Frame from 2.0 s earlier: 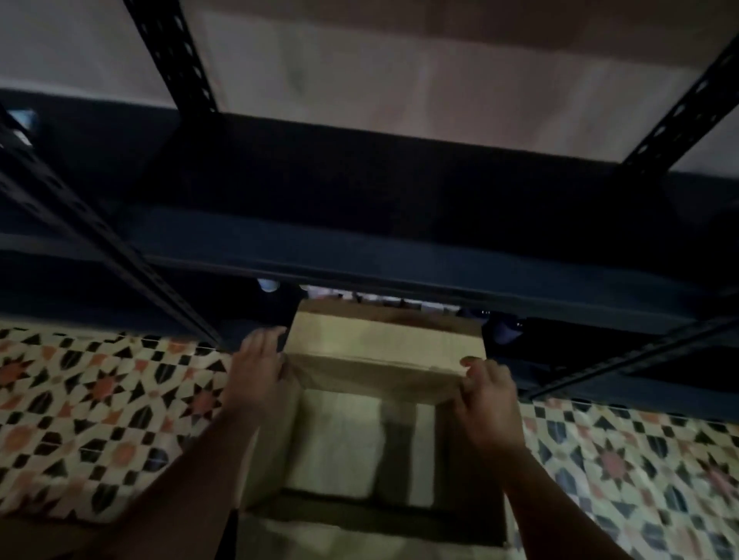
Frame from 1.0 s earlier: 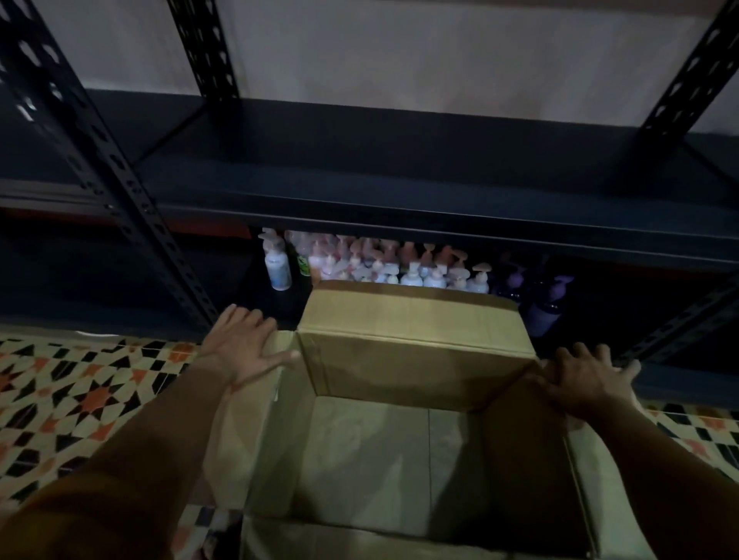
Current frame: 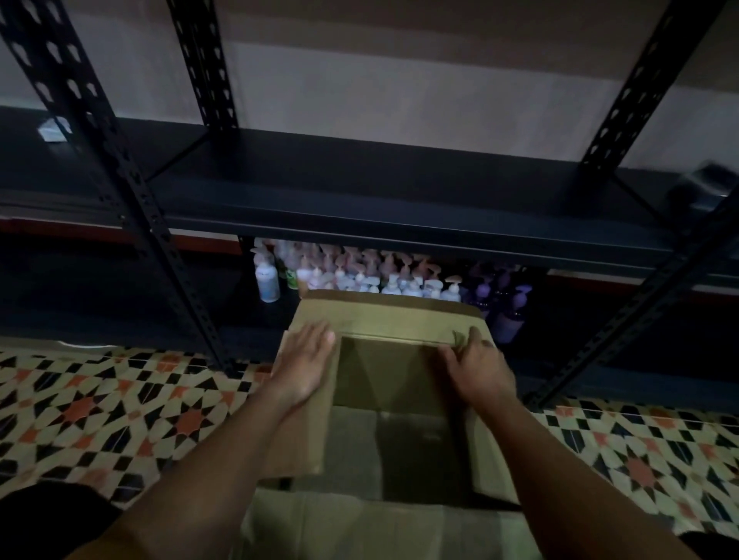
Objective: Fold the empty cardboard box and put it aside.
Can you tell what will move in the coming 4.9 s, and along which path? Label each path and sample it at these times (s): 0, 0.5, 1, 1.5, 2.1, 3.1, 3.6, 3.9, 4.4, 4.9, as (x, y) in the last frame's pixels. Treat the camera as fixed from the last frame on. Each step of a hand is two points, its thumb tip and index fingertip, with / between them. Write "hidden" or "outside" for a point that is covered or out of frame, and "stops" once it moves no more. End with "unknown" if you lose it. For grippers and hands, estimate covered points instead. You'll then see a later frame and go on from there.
cardboard box with red print: (387, 427) (390, 426) (386, 432) (390, 444) (389, 448) (386, 421) (392, 419) (397, 411) (375, 364) (100, 347)
left hand: (333, 331)/(326, 320) (329, 349)/(301, 294) (319, 349)/(295, 300) (274, 460)/(294, 385) (252, 493)/(286, 379) (304, 369)/(280, 358) (305, 364)/(279, 364) (294, 343)/(272, 358) (156, 264)/(136, 294) outside
right hand: (447, 343)/(472, 331) (476, 389)/(481, 374) (483, 390)/(494, 370) (475, 417)/(482, 384) (475, 413)/(487, 379) (487, 389)/(510, 373) (493, 375)/(501, 388) (505, 354)/(520, 374) (526, 238)/(556, 259) (221, 162)/(270, 171)

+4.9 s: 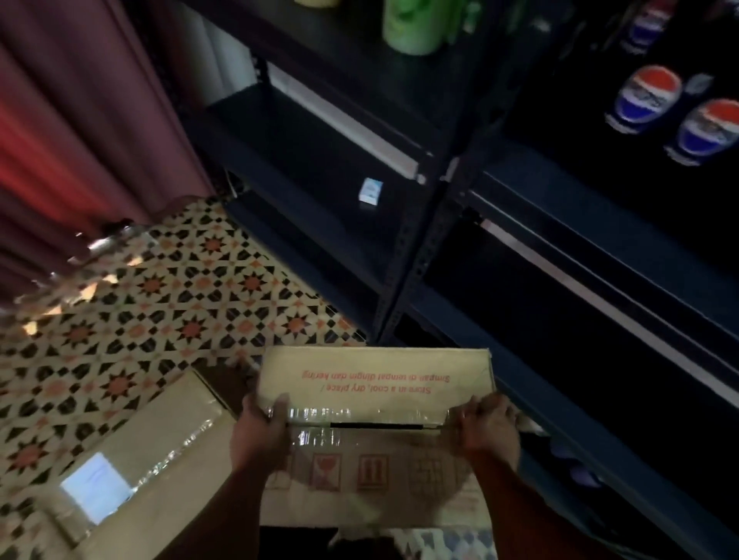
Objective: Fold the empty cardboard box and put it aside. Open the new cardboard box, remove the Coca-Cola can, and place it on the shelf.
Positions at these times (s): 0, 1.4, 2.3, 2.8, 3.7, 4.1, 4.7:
cardboard box with red print: (375, 433) (307, 357) (310, 353) stops
cardboard box with white label: (150, 479) (150, 479) (150, 479) (150, 479) (163, 473) (170, 472) (162, 479)
left hand: (287, 391)/(266, 396) (223, 369)/(207, 372) (234, 369)/(223, 373) (223, 379)/(205, 387) (84, 546)/(72, 543) (90, 547)/(81, 552) (76, 558)/(77, 555)
right hand: (470, 399)/(491, 404) (322, 290)/(323, 275) (327, 296)/(327, 275) (302, 317)/(300, 300) (235, 411)/(241, 401) (237, 408)/(246, 402) (229, 411)/(238, 402)

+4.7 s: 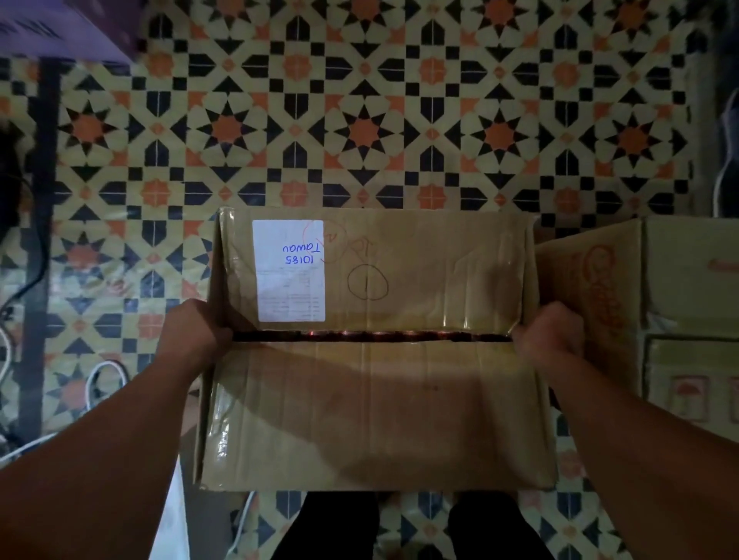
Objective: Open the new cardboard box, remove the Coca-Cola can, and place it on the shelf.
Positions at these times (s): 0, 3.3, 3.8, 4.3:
cardboard box with white label: (375, 344) outside outside outside
left hand: (222, 338)/(224, 331) outside outside outside

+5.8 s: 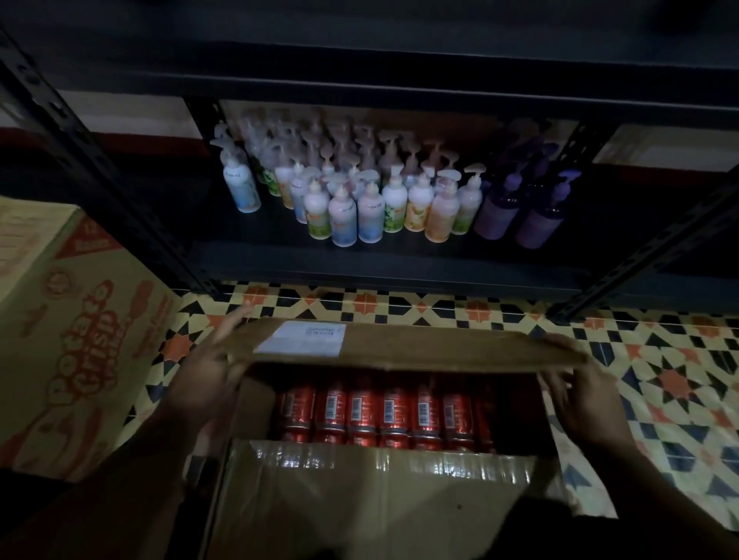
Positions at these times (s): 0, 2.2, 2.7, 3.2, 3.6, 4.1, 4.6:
cardboard box with white label: (387, 439) (394, 415) (398, 380) (396, 378) (391, 369) (397, 367) (390, 396)
left hand: (261, 343)/(253, 307) (299, 310)/(294, 290) (307, 265)/(301, 266) (300, 267)/(304, 259) (355, 317)/(353, 321) (378, 344)/(367, 349) (333, 490)/(346, 442)
right hand: (540, 368)/(541, 336) (494, 320)/(495, 309) unknown

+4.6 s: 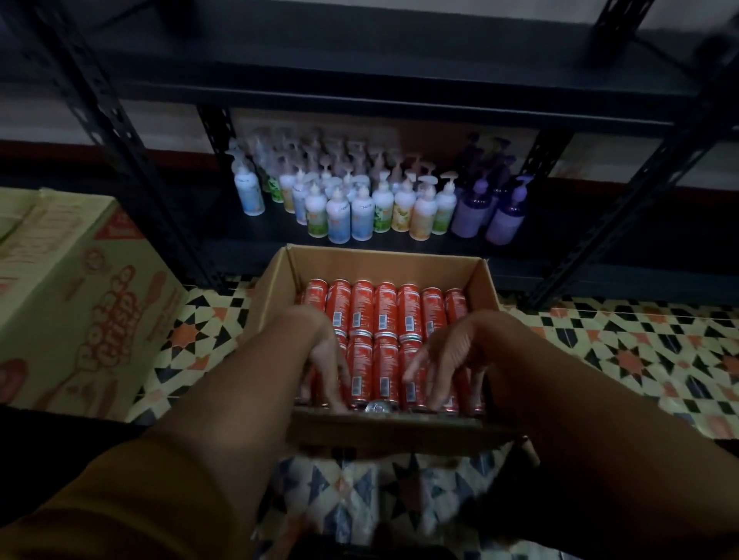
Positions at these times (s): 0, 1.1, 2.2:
left hand: (336, 409)/(345, 387) (347, 323)/(338, 317) (325, 298)/(302, 286)
right hand: (444, 411)/(408, 389) (391, 351)/(393, 347) (328, 295)/(353, 285)

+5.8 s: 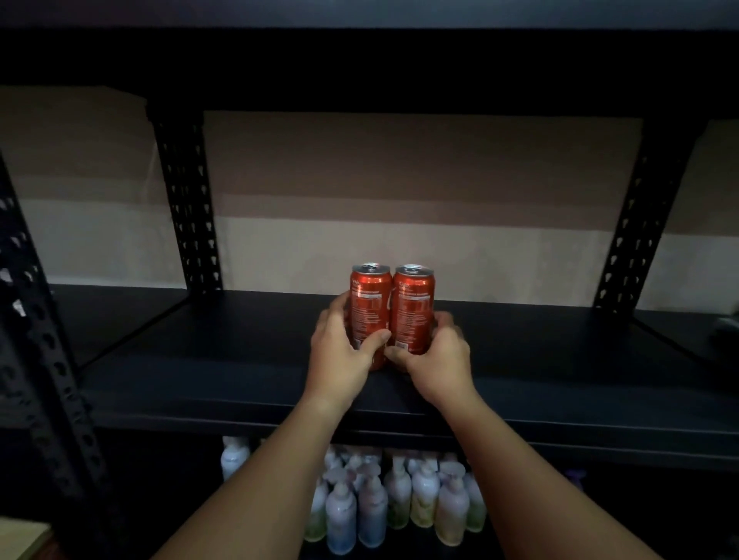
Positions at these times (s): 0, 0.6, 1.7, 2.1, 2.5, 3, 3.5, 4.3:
red Coca-Cola can: (369, 314) (374, 318) (376, 317) (376, 317) (379, 317) (380, 316) (386, 296) (401, 265)
red Coca-Cola can: (412, 314) (416, 318) (418, 317) (419, 317) (421, 317) (421, 317) (423, 298) (430, 267)
left hand: (387, 332)/(359, 291) (387, 343)/(358, 300) (386, 347)/(358, 310) (390, 348)/(362, 311) (390, 348)/(361, 311) (391, 348)/(362, 311) (401, 328)/(375, 304) (410, 291)/(393, 274)
right hand: (389, 351)/(421, 322) (394, 355)/(426, 314) (398, 352)/(430, 307) (393, 351)/(433, 308) (403, 352)/(438, 302) (399, 351)/(438, 306) (403, 333)/(434, 303) (412, 296)/(434, 279)

